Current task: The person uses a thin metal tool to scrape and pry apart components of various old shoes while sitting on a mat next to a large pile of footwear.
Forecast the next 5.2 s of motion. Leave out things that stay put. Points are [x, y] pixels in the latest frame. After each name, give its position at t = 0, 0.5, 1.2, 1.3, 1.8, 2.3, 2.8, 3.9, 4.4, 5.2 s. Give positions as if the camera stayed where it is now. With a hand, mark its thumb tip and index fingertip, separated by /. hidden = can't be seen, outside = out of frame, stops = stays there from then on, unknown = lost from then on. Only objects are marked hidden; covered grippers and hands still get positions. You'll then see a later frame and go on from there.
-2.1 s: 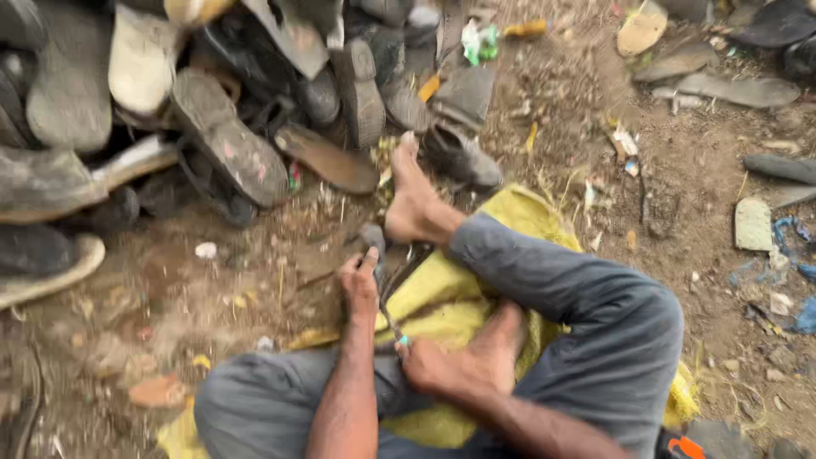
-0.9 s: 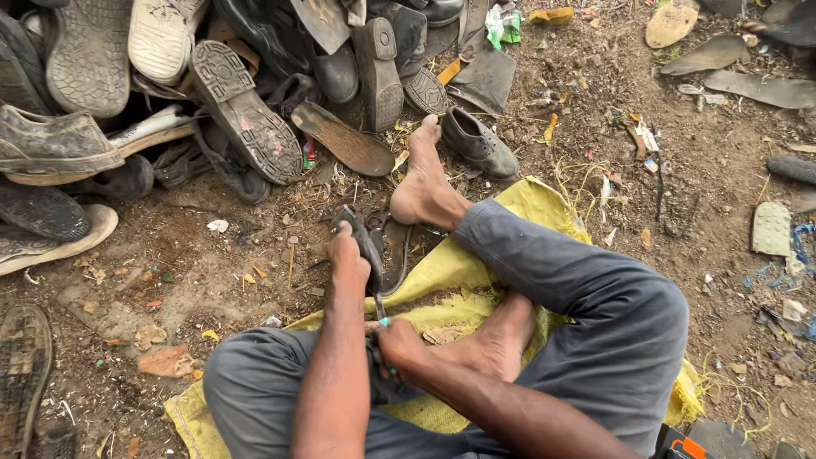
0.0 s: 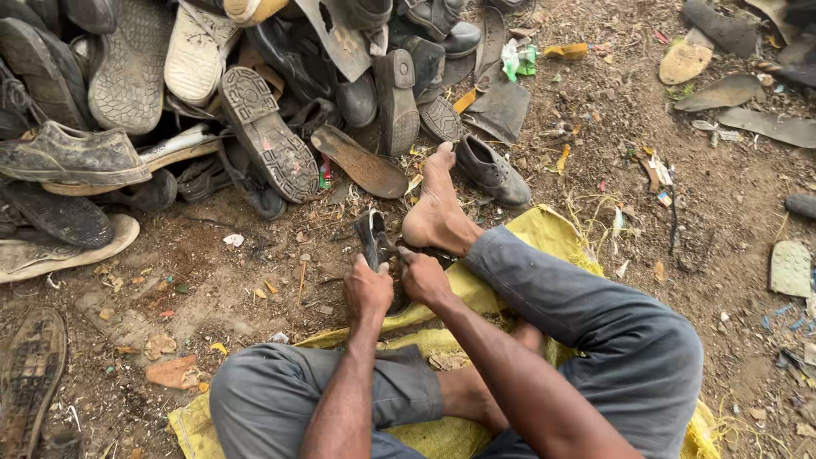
knife with teal handle: [402, 254] [393, 261] [402, 355] [399, 353] [434, 287] [431, 288] [427, 296] [431, 272] [427, 284] [396, 286]
dark shoe sole: [396, 287] [392, 277] [399, 284] [399, 284] [399, 284] [399, 284] [399, 284] [399, 270] outside hidden
black shoe upper: [372, 242] [364, 242] [254, 313] [239, 336] [396, 262] [402, 262] [407, 268] hidden hidden hidden
large dusty black shoe with treaded sole: [269, 134] [269, 134] [269, 134] [269, 134] [269, 134] [269, 134] [269, 134] [269, 134] [269, 134] [295, 136]
left hand: [385, 264]/[364, 264] [376, 264]/[369, 268] [282, 310]/[286, 320] [252, 329]/[240, 330] [395, 284]/[373, 261] [422, 296]/[382, 266] [416, 300]/[379, 266] [392, 285]/[373, 298] [146, 366]/[154, 356] [316, 191]/[303, 192]
right hand: [403, 261]/[399, 255] [399, 278]/[395, 272] [419, 365]/[405, 354] [422, 361]/[412, 352] [453, 300]/[446, 297] [442, 295]/[431, 281] [439, 302]/[427, 289] [442, 288]/[436, 271] [437, 297]/[431, 276] [404, 305]/[403, 284]

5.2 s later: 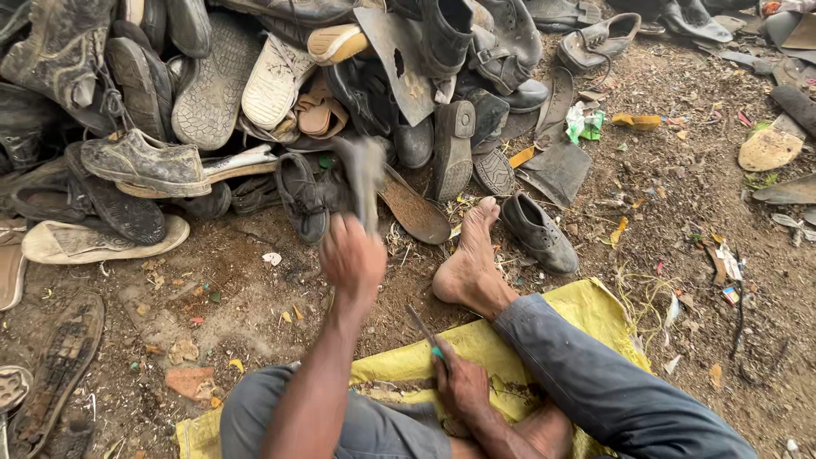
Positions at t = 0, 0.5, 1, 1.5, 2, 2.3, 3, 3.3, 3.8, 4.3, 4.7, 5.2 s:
knife with teal handle: [430, 339] [465, 332] [470, 331] [453, 342] [446, 362] [436, 368] [449, 369] [444, 366] [423, 348] [420, 363] [421, 368] [405, 373]
large dusty black shoe with treaded sole: [362, 182] [399, 316] [399, 304] [396, 336] [413, 322] [419, 331] [416, 327] [413, 326] [412, 322] [410, 331] [416, 328] [418, 335]
left hand: [370, 233]/[358, 232] [387, 274]/[404, 261] [365, 313]/[354, 289] [378, 334]/[374, 340] [399, 347]/[390, 346] [411, 350]/[400, 347] [390, 325]/[384, 301] [396, 332]/[393, 330] [390, 337]/[392, 352] [402, 351]/[397, 350] [398, 341]/[397, 337] [404, 350]/[401, 340]
right hand: [435, 362]/[437, 339] [463, 349]/[468, 333] [470, 348]/[473, 332] [453, 367]/[455, 342] [453, 383]/[458, 374] [446, 388]/[449, 373] [457, 387]/[461, 372] [453, 387]/[457, 370] [439, 370]/[443, 369] [436, 391]/[439, 388] [432, 394]/[437, 394] [404, 378]/[408, 383]

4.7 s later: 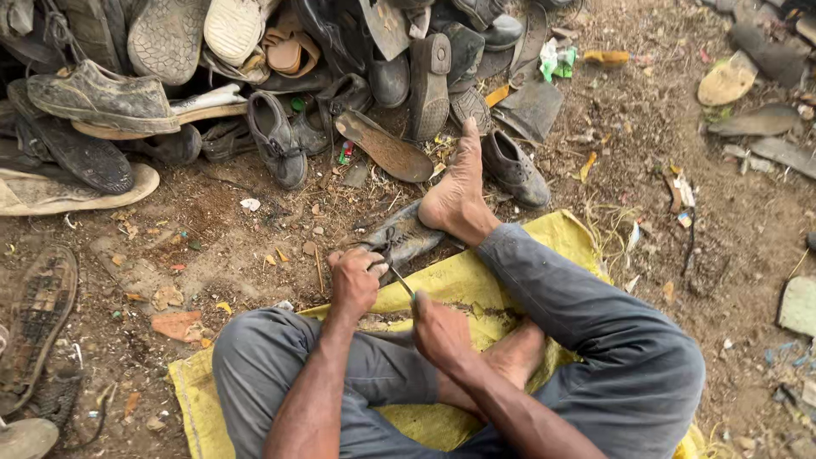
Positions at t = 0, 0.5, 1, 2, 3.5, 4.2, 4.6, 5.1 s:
knife with teal handle: [405, 286] [391, 296] [415, 322] [484, 347] [463, 350] [453, 285] [437, 292] [421, 293]
large dusty black shoe with treaded sole: [399, 241] [400, 247] [424, 256] [454, 268] [461, 269] [383, 284] [375, 288] [368, 272]
left hand: [383, 264]/[381, 261] [389, 273]/[385, 265] [420, 282]/[419, 271] [470, 283]/[474, 284] [443, 306]/[455, 297] [453, 268]/[442, 264] [443, 262]/[429, 266] [419, 229]/[411, 236]
right hand: [417, 306]/[422, 307] [390, 300]/[395, 306] [412, 331]/[410, 344] [483, 361]/[478, 378] [457, 358]/[458, 381] [453, 283]/[452, 302] [435, 294]/[445, 318] [421, 298]/[422, 314]

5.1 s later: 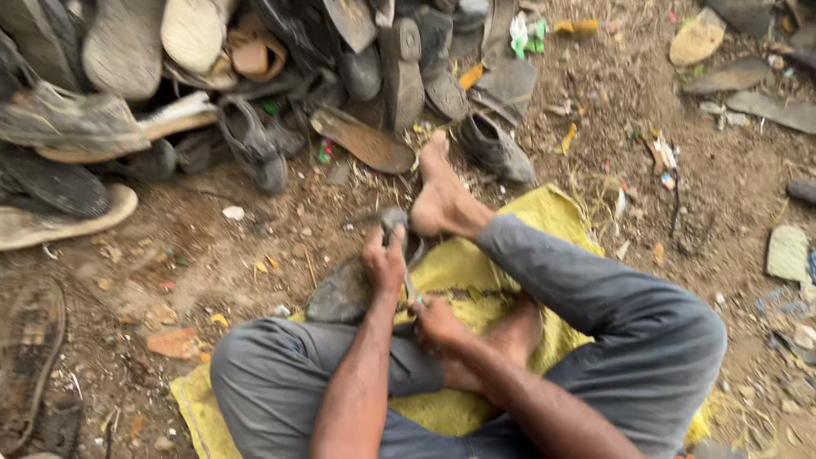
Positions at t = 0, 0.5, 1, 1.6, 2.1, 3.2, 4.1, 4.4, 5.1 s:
knife with teal handle: [413, 293] [415, 279] [428, 297] [413, 312] [417, 304] [417, 347] [405, 363] [416, 367] [460, 326]
large dusty black shoe with treaded sole: [357, 278] [371, 274] [363, 271] [365, 277] [373, 269] [395, 272] [404, 277] [416, 267] [447, 264]
left hand: [404, 230]/[397, 238] [399, 226]/[402, 220] [376, 225]/[379, 220] [371, 225]/[379, 224] [417, 269]/[387, 237] [389, 225]/[382, 243] [371, 231]/[373, 243] [433, 325]/[402, 254] [453, 272]/[444, 295]
right hand: [413, 298]/[416, 314] [419, 292]/[423, 300] [437, 311]/[435, 305] [414, 325]/[415, 320] [419, 315]/[420, 312] [422, 348]/[421, 357] [412, 385]/[412, 382] [414, 373]/[417, 363] [460, 346]/[459, 359]

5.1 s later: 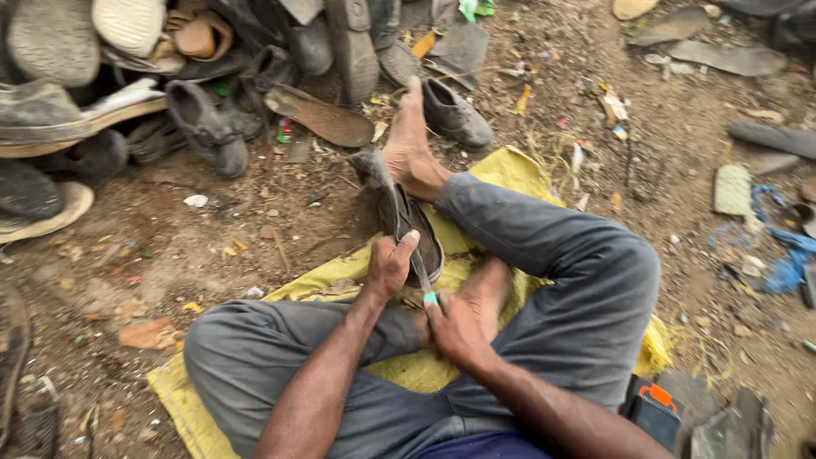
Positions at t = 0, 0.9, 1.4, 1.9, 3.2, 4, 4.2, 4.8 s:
knife with teal handle: [426, 286] [401, 288] [393, 215] [378, 212] [383, 293] [347, 164] [316, 193] outside
large dusty black shoe with treaded sole: [408, 227] [397, 222] [376, 230] [379, 240] stops
large black shoe upper with insole: hidden hidden hidden hidden [331, 228] [333, 236] [327, 241] outside
left hand: [414, 234]/[407, 258] [379, 244]/[392, 239] [371, 224]/[362, 197] [357, 217]/[343, 216] [324, 224]/[316, 240] [336, 248]/[290, 238] [302, 235]/[302, 228] [340, 248]/[342, 236]
right hand: [427, 305]/[427, 317] [399, 285]/[394, 293] [401, 227]/[396, 215] [385, 225]/[384, 220] [404, 303]/[410, 303] [362, 194]/[365, 190] [322, 217]/[328, 217] [363, 161]/[370, 161]

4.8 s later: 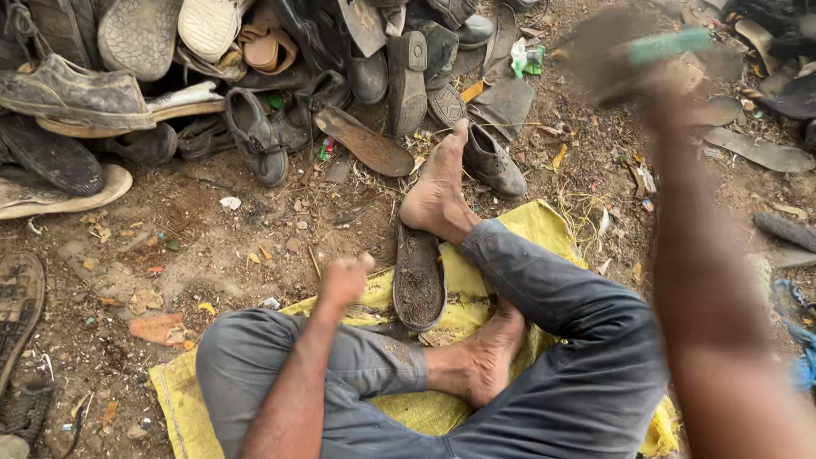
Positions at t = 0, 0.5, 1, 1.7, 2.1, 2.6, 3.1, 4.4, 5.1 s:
knife with teal handle: [657, 48] [550, 251] [448, 283] [428, 297] [432, 278] [426, 290] [381, 251] [379, 283] [422, 305]
large dusty black shoe with treaded sole: [418, 272] [407, 275] outside hidden hidden hidden hidden hidden hidden
small gray lace-up shoe: [255, 136] [255, 136] [255, 136] [260, 145] [344, 245] [377, 237] [378, 238] [379, 236] [415, 248]
left hand: [364, 273]/[367, 262] [378, 265]/[391, 278] [207, 268]/[217, 259] [245, 145]/[235, 167] [345, 264]/[334, 259] [374, 263]/[366, 260] [365, 254]/[365, 263] [382, 262]/[375, 257] [428, 274]/[429, 268]
right hand: [403, 195]/[409, 196] [534, 252]/[529, 255] [443, 298]/[443, 296] [436, 309]/[438, 305] [434, 293]/[437, 290] [435, 306]/[438, 297] [394, 272]/[401, 275] [377, 295]/[376, 310] [415, 314]/[412, 326]

